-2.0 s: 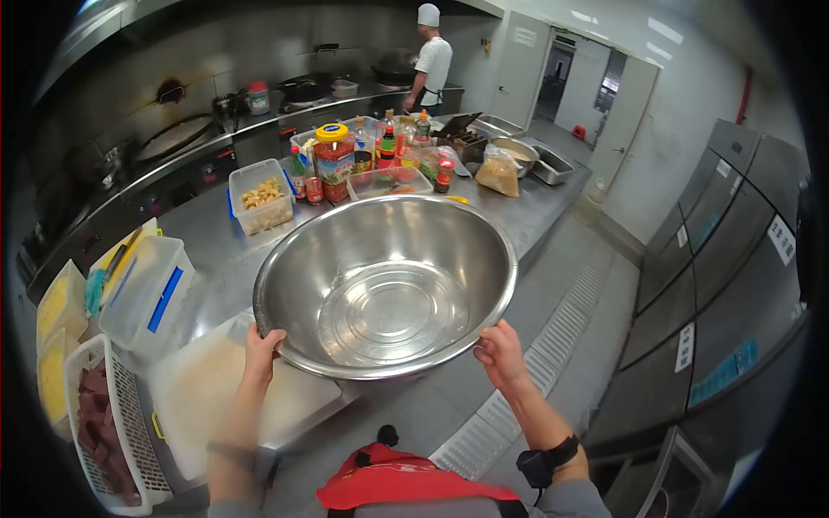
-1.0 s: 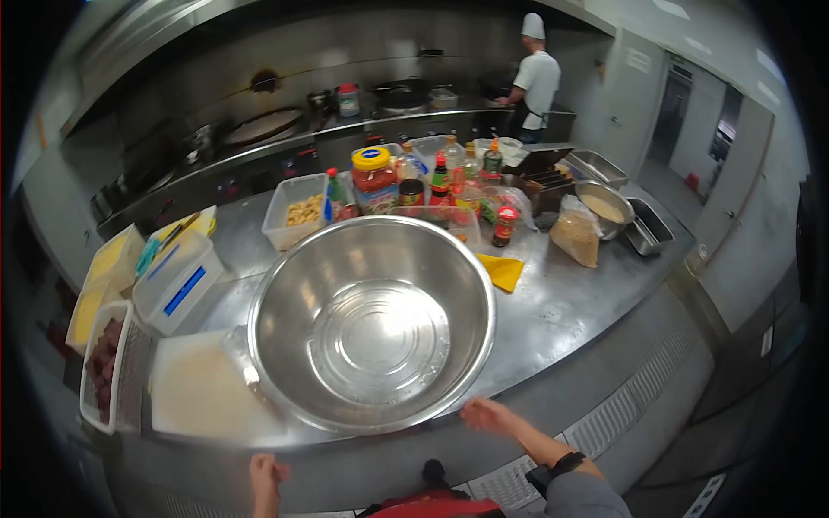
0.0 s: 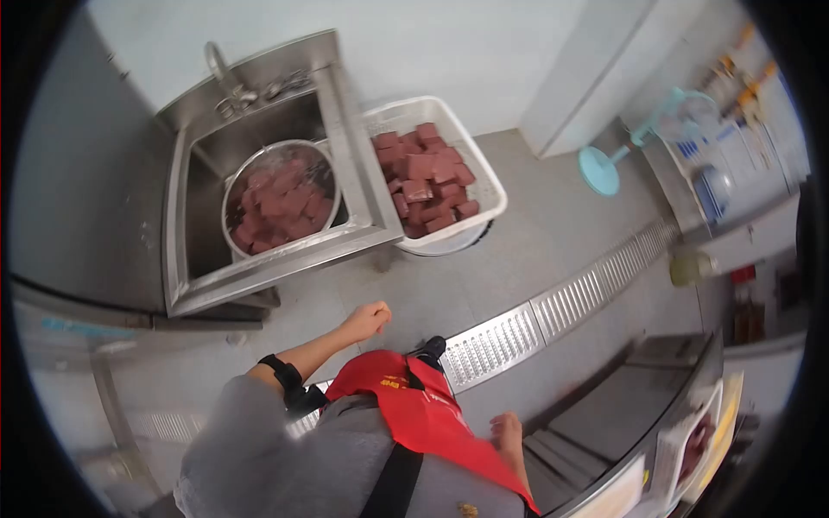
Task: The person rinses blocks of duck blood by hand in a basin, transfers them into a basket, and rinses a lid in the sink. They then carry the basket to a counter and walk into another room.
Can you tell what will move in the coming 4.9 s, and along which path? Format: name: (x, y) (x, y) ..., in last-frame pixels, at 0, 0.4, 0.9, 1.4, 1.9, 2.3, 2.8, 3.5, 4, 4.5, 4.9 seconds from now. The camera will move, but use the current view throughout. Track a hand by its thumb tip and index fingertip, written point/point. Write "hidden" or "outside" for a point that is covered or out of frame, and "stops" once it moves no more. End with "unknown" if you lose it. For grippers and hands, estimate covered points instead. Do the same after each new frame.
duck blood block: hidden hidden hidden hidden (287, 175) (288, 137) (420, 138) hidden hidden hidden hidden
duck blood block: hidden hidden hidden hidden hidden (259, 171) (399, 136) hidden hidden hidden hidden
duck blood block: hidden hidden hidden hidden hidden hidden hidden hidden (262, 214) (251, 203) (263, 172)
duck blood block: hidden hidden hidden hidden hidden hidden hidden hidden hidden (296, 188) (275, 163)
left hand: (385, 313)/(387, 320) (304, 261)/(308, 275) (255, 197)/(250, 187) (274, 215)/(272, 193) (274, 220)/(268, 209) (261, 166)/(257, 162) (338, 115)/(336, 107) (297, 209)/(295, 188) (260, 208)/(265, 210) (248, 197)/(255, 199) (256, 164)/(269, 165)
right hand: (507, 414)/(498, 420) (524, 302)/(522, 305) (288, 143)/(290, 143) (278, 197)/(272, 176) (284, 174)/(291, 169) (290, 127)/(293, 134) (437, 124)/(417, 132) (376, 109)/(376, 111) (305, 197)/(321, 193) (294, 181)/(305, 174) (276, 152)/(281, 155)

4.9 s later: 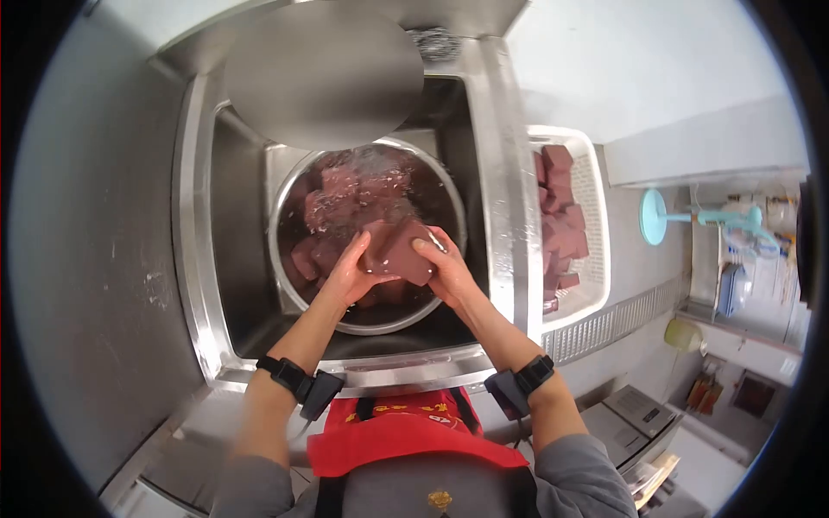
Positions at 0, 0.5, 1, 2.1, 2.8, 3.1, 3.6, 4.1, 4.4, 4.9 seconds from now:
duck blood block: (376, 246) (575, 260) hidden hidden hidden hidden hidden hidden hidden hidden
duck blood block: (411, 254) (588, 285) (569, 280) hidden hidden hidden hidden hidden hidden hidden
duck blood block: hidden hidden hidden (425, 247) (555, 266) hidden hidden hidden hidden hidden
duck blood block: hidden hidden hidden (385, 260) (456, 279) (555, 274) (563, 252) hidden hidden hidden
left hand: (366, 234)/(383, 225) (554, 229)/(542, 201) (409, 292)/(399, 244) (366, 248)/(389, 231) (453, 255)/(455, 254) (555, 268)/(535, 257) (368, 266)/(362, 225) (362, 256)/(360, 236) (321, 234)/(325, 234) (329, 254)/(318, 238)
right hand: (420, 241)/(417, 231) (614, 287)/(594, 260) (584, 284)/(579, 282) (426, 252)/(425, 233) (586, 237)/(592, 231) (565, 280)/(547, 262) (580, 265)/(578, 263) (400, 282)/(401, 265) (366, 289)/(379, 269) (377, 281)/(376, 265)

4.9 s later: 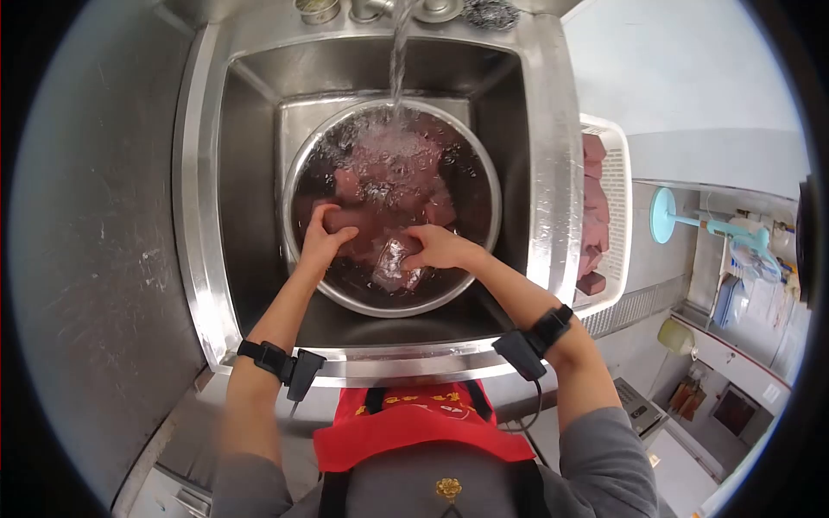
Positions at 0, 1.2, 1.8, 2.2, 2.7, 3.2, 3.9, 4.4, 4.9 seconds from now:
duck blood block: hidden hidden hidden hidden (433, 261) (613, 191) hidden hidden hidden
duck blood block: hidden hidden hidden hidden (409, 292) (399, 238) (609, 261) (595, 248) hidden
left hand: (355, 231)/(341, 211) (389, 225)/(347, 207) (410, 241)/(399, 216) (424, 262)/(413, 240) (398, 273)/(402, 254) (405, 219)/(409, 218) (611, 257)/(600, 222) (372, 273)/(382, 227) (372, 252)/(363, 216)
right hand: (409, 265)/(407, 246) (628, 253)/(619, 243) (538, 247)/(532, 235) (460, 263)/(456, 246) (426, 259)/(424, 233) (627, 190)/(630, 185) (627, 268)/(611, 244) (619, 256)/(620, 254) (542, 253)/(536, 235)

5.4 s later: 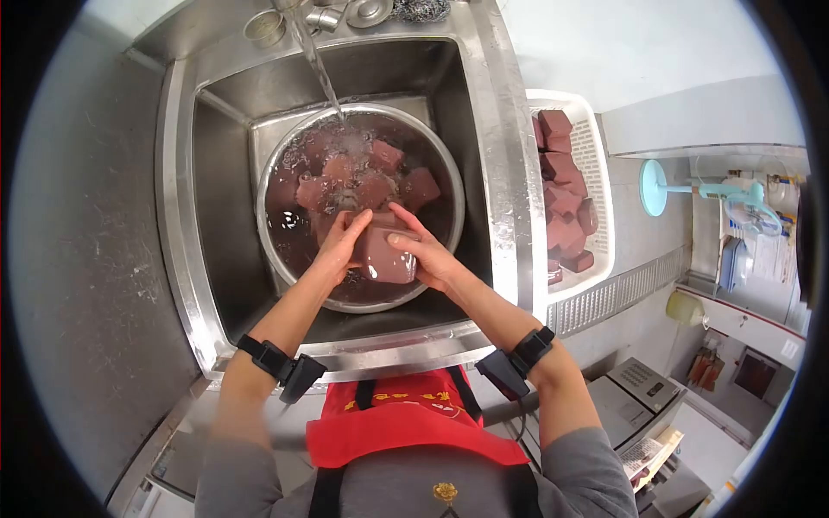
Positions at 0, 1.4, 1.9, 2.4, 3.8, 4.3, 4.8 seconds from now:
duck blood block: hidden hidden hidden hidden (523, 171) (599, 173) hidden
duck blood block: hidden hidden hidden hidden (349, 262) (536, 230) (594, 203)
left hand: (367, 211)/(365, 215) (395, 257)/(380, 216) (371, 279)/(372, 241) (357, 267)/(356, 246) (333, 234)/(348, 239) (531, 200)/(534, 196) (490, 162)/(475, 134)
right hand: (393, 237)/(391, 210) (572, 200)/(574, 184) (401, 234)/(383, 207) (401, 255)/(373, 221) (525, 154)/(542, 140) (603, 195)/(592, 180) (618, 207)/(596, 195)

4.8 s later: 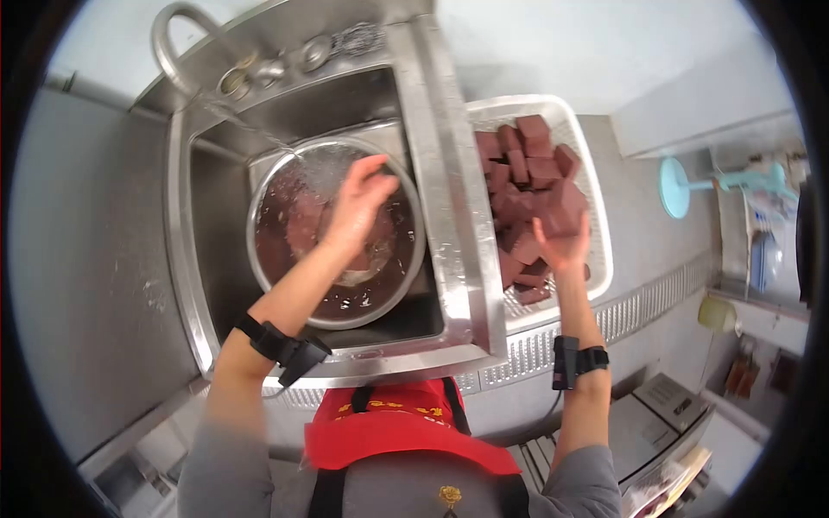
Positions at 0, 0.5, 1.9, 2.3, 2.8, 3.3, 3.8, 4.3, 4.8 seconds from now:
duck blood block: hidden hidden hidden hidden (355, 260) (543, 200) hidden hidden hidden
duck blood block: hidden hidden hidden hidden hidden hidden hidden (359, 258) (517, 187)
left hand: (393, 183)/(384, 158) (325, 239)/(297, 205) (329, 275)/(333, 239) (325, 284)/(322, 259) (350, 235)/(369, 238) (346, 243)/(340, 214) (357, 261)/(353, 227) (350, 255)/(363, 237) (345, 276)/(344, 236)
right hand: (589, 211)/(565, 201) (478, 191)/(472, 177) (493, 155)/(495, 153) (528, 188)/(534, 185) (361, 275)/(374, 247) (551, 199)/(556, 193) (549, 215)/(560, 204) (376, 274)/(390, 231) (526, 191)/(536, 189)

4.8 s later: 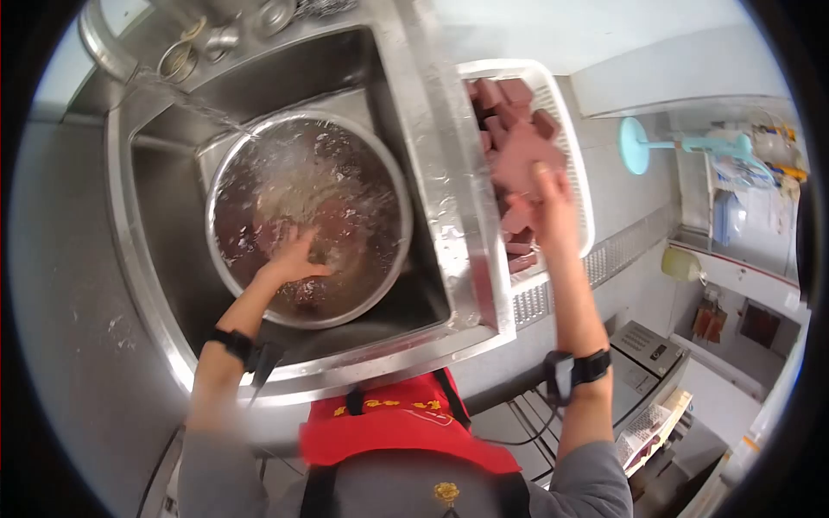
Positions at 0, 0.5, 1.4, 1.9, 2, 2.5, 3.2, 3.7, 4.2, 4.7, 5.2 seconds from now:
duck blood block: (525, 162) (518, 145) (518, 145) hidden hidden hidden hidden hidden hidden hidden hidden
duck blood block: hidden hidden (543, 176) (524, 146) stops
duck blood block: hidden hidden hidden hidden (314, 281) (332, 272) (495, 218) (531, 178) (550, 226) hidden hidden
duck blood block: hidden hidden (275, 235) (275, 235) (275, 235) (275, 235) (284, 274) (292, 301) (379, 257) (575, 238) (525, 252)
left hand: (329, 270)/(320, 224) (321, 278)/(324, 257) (343, 243)/(341, 199) (332, 284)/(333, 248) (328, 295)/(328, 262) (323, 236)/(343, 247) (308, 244)/(293, 219) (312, 299)/(306, 298) (363, 206)/(390, 225) (299, 221)/(292, 205) (262, 294)/(244, 290)
right hand: (542, 169)/(544, 164) (523, 197)/(519, 185) (549, 170)/(542, 169) (522, 186)/(526, 176) (491, 200)/(491, 190) (360, 281)/(368, 255) (502, 226)/(504, 203) (537, 177)/(537, 174) (487, 267)/(493, 222) (583, 235)/(575, 231) (461, 275)/(454, 256)

